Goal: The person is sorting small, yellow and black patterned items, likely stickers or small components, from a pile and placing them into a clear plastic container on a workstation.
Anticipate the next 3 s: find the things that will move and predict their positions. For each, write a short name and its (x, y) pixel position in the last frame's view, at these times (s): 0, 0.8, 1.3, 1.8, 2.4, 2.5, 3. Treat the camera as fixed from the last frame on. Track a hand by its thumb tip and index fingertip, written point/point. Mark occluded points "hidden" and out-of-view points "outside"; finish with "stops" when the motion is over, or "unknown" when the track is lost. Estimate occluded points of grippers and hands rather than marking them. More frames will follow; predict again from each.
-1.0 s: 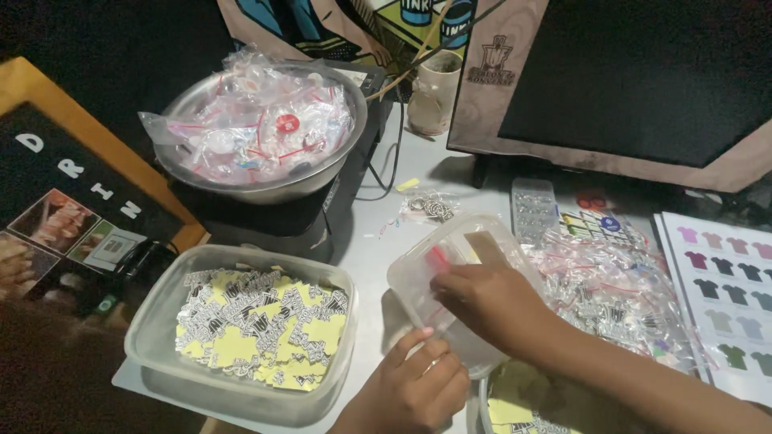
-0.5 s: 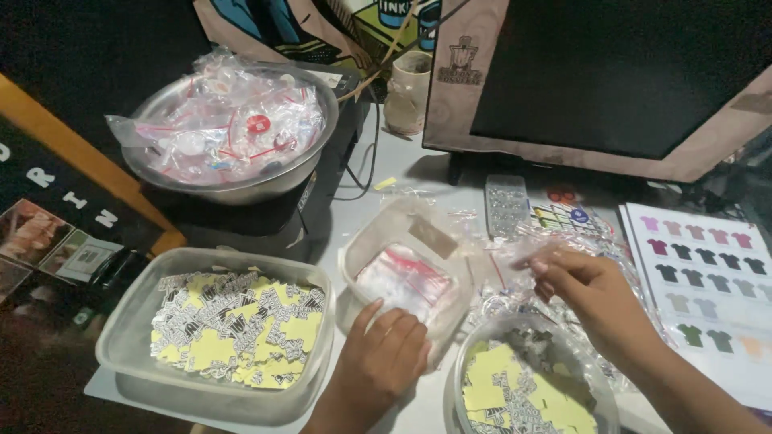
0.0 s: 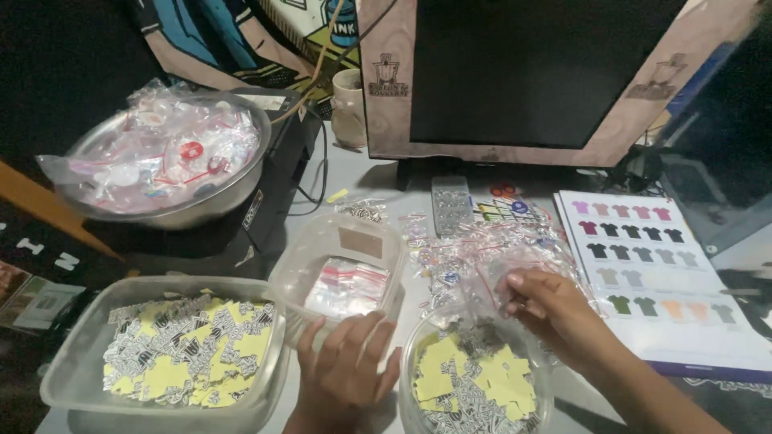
small clear square plastic container: (339, 275) (354, 279) (330, 246) (327, 251) stops
small clear zip bag with red seal: (493, 283) (506, 291) (512, 279) (479, 307) (468, 327) (469, 328) (471, 336)
left hand: (398, 346)/(388, 324) (335, 290)/(351, 262) (369, 291)/(377, 243) (462, 314)/(457, 281) (461, 330)/(456, 313) (465, 335)/(460, 316) (471, 350)/(468, 323)
right hand: (511, 287)/(505, 301) (521, 292)/(515, 305) (527, 288)/(517, 288) (495, 324)/(491, 291) (473, 358)/(479, 342) (475, 350)/(476, 345) (484, 346)/(483, 338)

